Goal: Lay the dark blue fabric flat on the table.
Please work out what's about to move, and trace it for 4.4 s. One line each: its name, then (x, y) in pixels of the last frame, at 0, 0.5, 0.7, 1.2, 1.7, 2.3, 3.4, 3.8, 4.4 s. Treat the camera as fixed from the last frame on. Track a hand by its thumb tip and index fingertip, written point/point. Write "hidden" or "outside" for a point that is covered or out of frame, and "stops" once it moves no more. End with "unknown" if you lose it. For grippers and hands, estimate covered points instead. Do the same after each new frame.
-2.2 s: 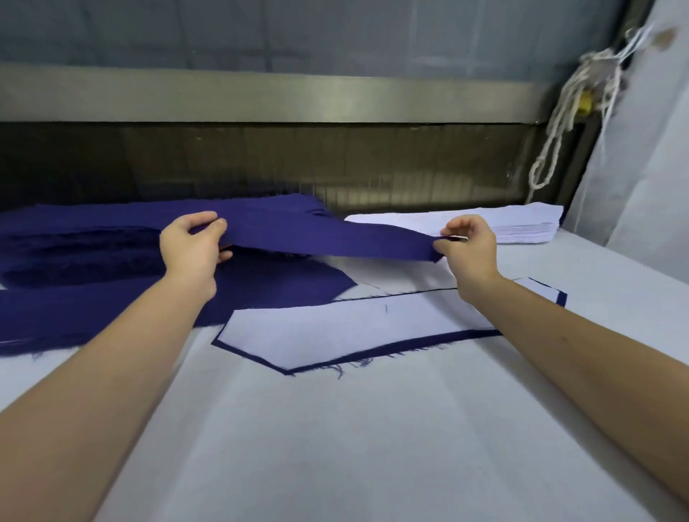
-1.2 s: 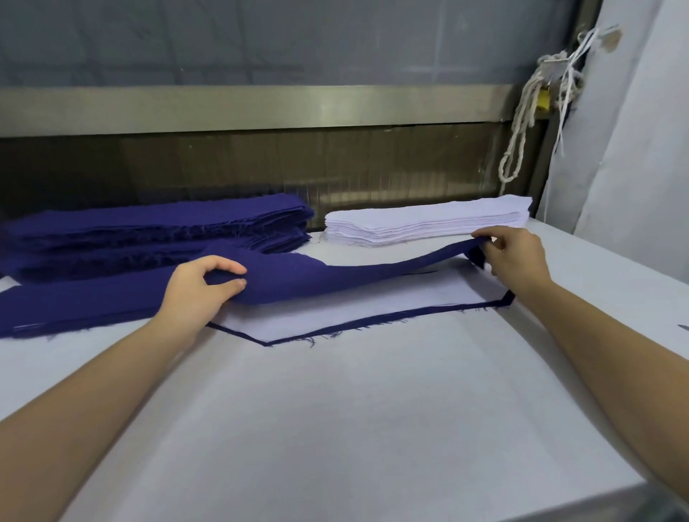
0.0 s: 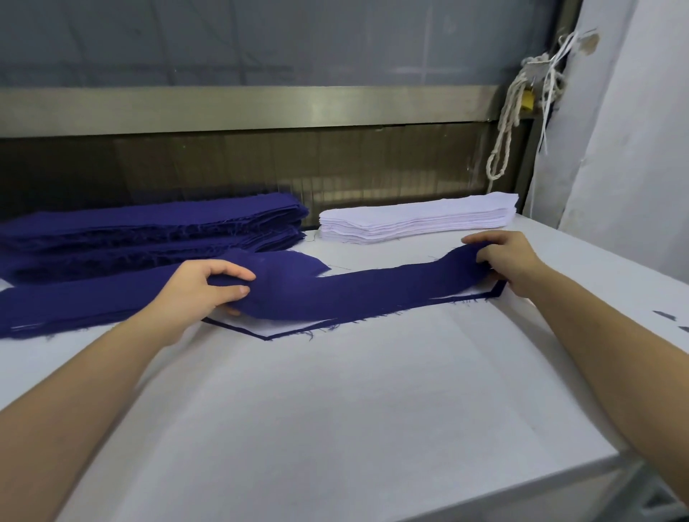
dark blue fabric piece: (355, 294) (355, 295) (357, 295) (357, 295) (358, 295) (358, 295) (200, 278) (181, 283) (194, 282)
left hand: (246, 288)/(255, 276) (241, 305)/(249, 295) (239, 296)/(246, 288) (240, 300)/(247, 291) (235, 305)/(240, 294) (240, 304)/(245, 277) (33, 274)/(40, 254) outside/(5, 260) (81, 233)/(76, 222)
right hand: (484, 257)/(462, 241) (482, 262)/(472, 261) (484, 266)/(470, 261) (499, 260)/(474, 260) (495, 263)/(476, 261) (484, 265)/(477, 245) (335, 250)/(336, 226) (311, 252)/(312, 229) (259, 203)/(252, 193)

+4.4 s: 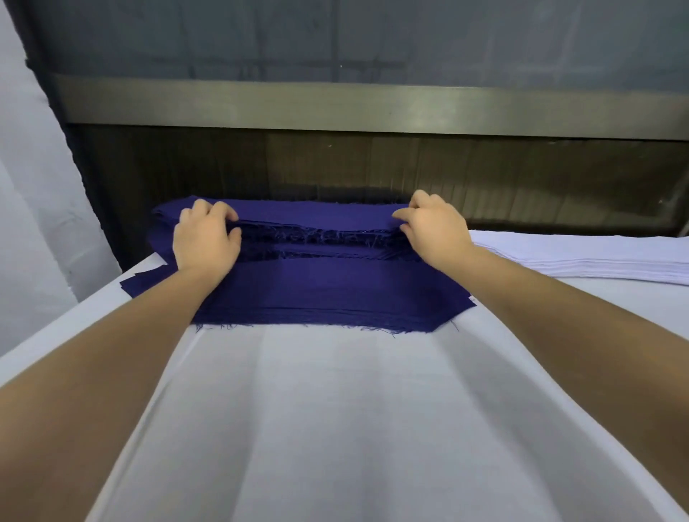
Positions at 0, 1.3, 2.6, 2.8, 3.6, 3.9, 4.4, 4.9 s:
dark blue fabric piece: (307, 212) (296, 206) (305, 206) (315, 207) (406, 271) (467, 303) (503, 317) (501, 323)
left hand: (232, 225)/(228, 213) (298, 205)/(297, 204) (301, 208)/(300, 201) (314, 207)/(308, 204) (402, 276)/(395, 272) (450, 311)/(447, 304) (482, 326)/(483, 330) (440, 315)/(426, 280)
right hand: (403, 216)/(394, 203) (394, 199)/(386, 199) (398, 194)/(395, 198) (406, 179)/(403, 187) (566, 259)/(559, 284) (615, 287)/(616, 307) (585, 302)/(574, 288) (598, 299)/(616, 301)

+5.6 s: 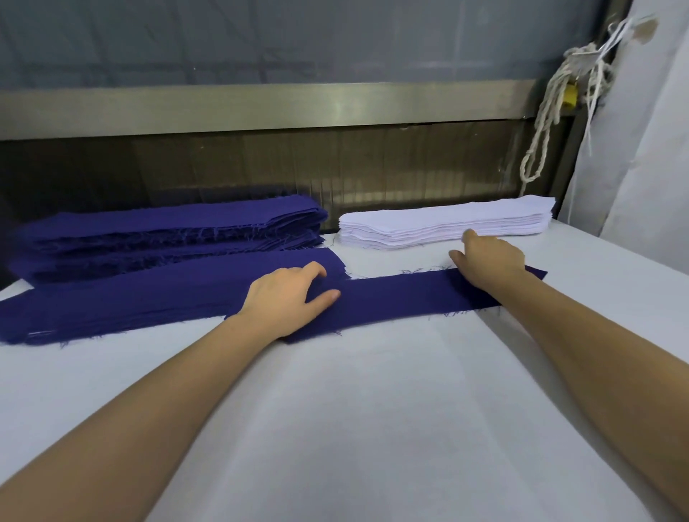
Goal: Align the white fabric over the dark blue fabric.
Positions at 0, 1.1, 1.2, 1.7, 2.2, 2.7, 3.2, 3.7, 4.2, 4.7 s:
white fabric piece: (447, 212) (447, 209) (446, 210) (431, 218) (380, 229) (376, 259) (378, 284) (381, 292) stops
left hand: (337, 284)/(324, 266) (335, 239)/(336, 238) (334, 236)/(336, 234) (318, 213)/(318, 217) (279, 218)/(279, 230) (277, 272)/(279, 254) (263, 291)/(274, 282) (262, 294)/(267, 286) (259, 292)/(267, 282) (254, 297)/(268, 288)
right hand: (457, 245)/(471, 239) (402, 219)/(393, 214) (402, 217)/(395, 216) (348, 224)/(349, 225) (418, 231)/(411, 229) (464, 239)/(459, 228) (506, 261)/(487, 259) (502, 260)/(487, 264) (522, 275)/(495, 251) (511, 271)/(499, 268)

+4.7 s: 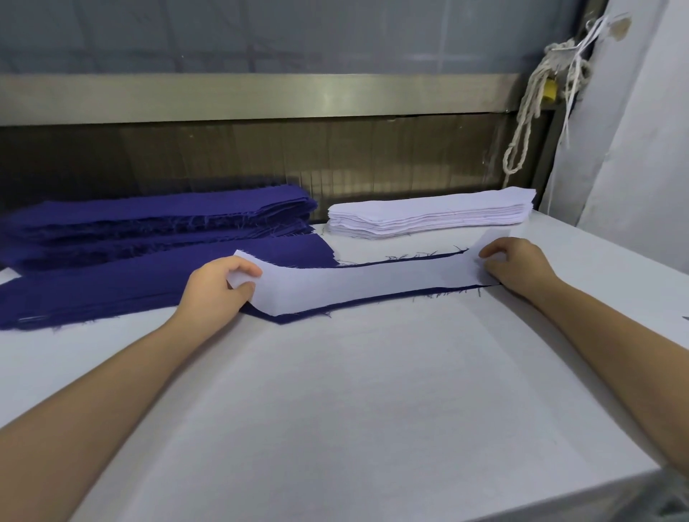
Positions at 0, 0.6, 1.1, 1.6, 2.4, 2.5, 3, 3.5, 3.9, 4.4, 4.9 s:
white fabric piece: hidden hidden hidden hidden (438, 201) (438, 201) (430, 201) (428, 201) (427, 199) (411, 207) (377, 226)
left hand: (245, 282)/(259, 274) (255, 287)/(268, 275) (258, 290)/(266, 280) (268, 296)/(259, 275) (303, 242)/(300, 235) (308, 240)/(306, 233) (303, 244)/(304, 236) (302, 239)/(305, 231) (318, 217)/(319, 196) (305, 213)/(317, 220) (280, 240)/(283, 233)
right hand: (492, 257)/(481, 255) (500, 259)/(492, 251) (498, 262)/(491, 256) (492, 260)/(497, 243) (391, 219)/(385, 212) (385, 218)/(380, 214) (386, 204)/(380, 209) (388, 202)/(382, 207) (367, 187)/(368, 190) (335, 220)/(332, 214) (428, 225)/(411, 211)

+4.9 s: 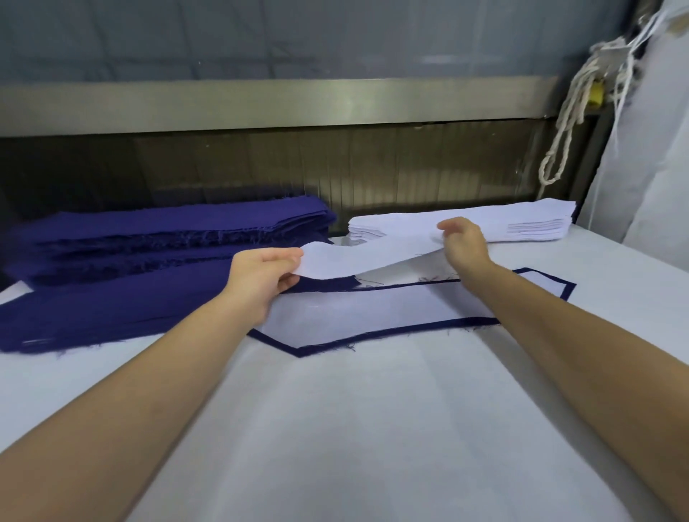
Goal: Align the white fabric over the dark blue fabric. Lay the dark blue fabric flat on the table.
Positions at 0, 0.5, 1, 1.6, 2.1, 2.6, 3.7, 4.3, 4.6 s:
white fabric piece: (404, 244) (387, 276) (392, 300) (394, 298) (397, 303) (397, 301) (396, 301) (386, 310) (386, 310)
left hand: (298, 258)/(301, 251) (279, 287)/(282, 275) (265, 291)/(274, 288) (265, 296)/(273, 290) (266, 308)/(276, 306) (270, 311)/(282, 309) (275, 311)/(278, 285) (242, 257)/(239, 242) (250, 255)/(243, 236)
right hand: (459, 242)/(439, 226) (505, 251)/(488, 238) (525, 267)/(516, 266) (544, 271)/(529, 263) (551, 282)/(531, 273) (562, 281)/(533, 270) (522, 283)/(507, 283) (410, 248)/(398, 238) (312, 220)/(301, 201)

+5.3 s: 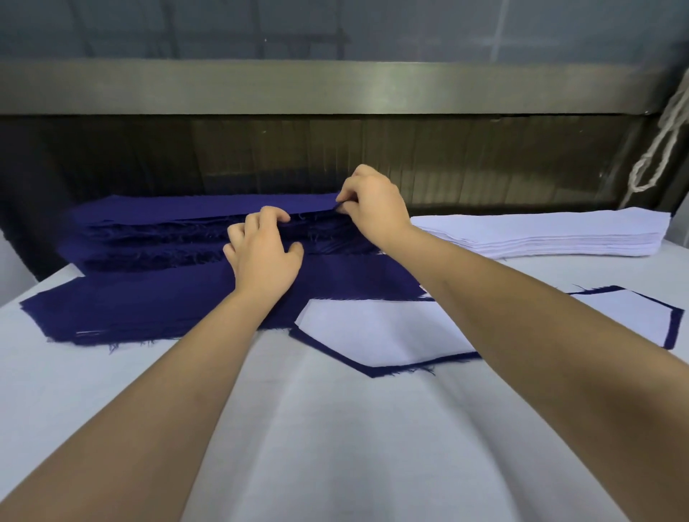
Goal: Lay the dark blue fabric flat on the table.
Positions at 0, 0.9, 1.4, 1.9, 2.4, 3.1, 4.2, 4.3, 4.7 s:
white fabric piece: (425, 328) (425, 328) (425, 328) (425, 328) (425, 328) hidden (300, 289) stops
dark blue fabric piece: (221, 207) (257, 201) (362, 241) (465, 299) (480, 327) stops
left hand: (295, 241)/(283, 214) (257, 199)/(240, 186) (274, 220)/(272, 217) (337, 284)/(334, 249) (333, 280)/(335, 269) (324, 306)/(338, 296) (331, 304)/(328, 266) (331, 306)/(328, 273) (323, 303)/(320, 284)
right hand: (338, 202)/(339, 201) (380, 189)/(371, 190) (532, 231)/(518, 251) (637, 289)/(623, 277) (641, 288)/(619, 283) (671, 306)/(628, 289) (650, 311)/(643, 274) (652, 311)/(644, 268) (638, 306)/(650, 276)

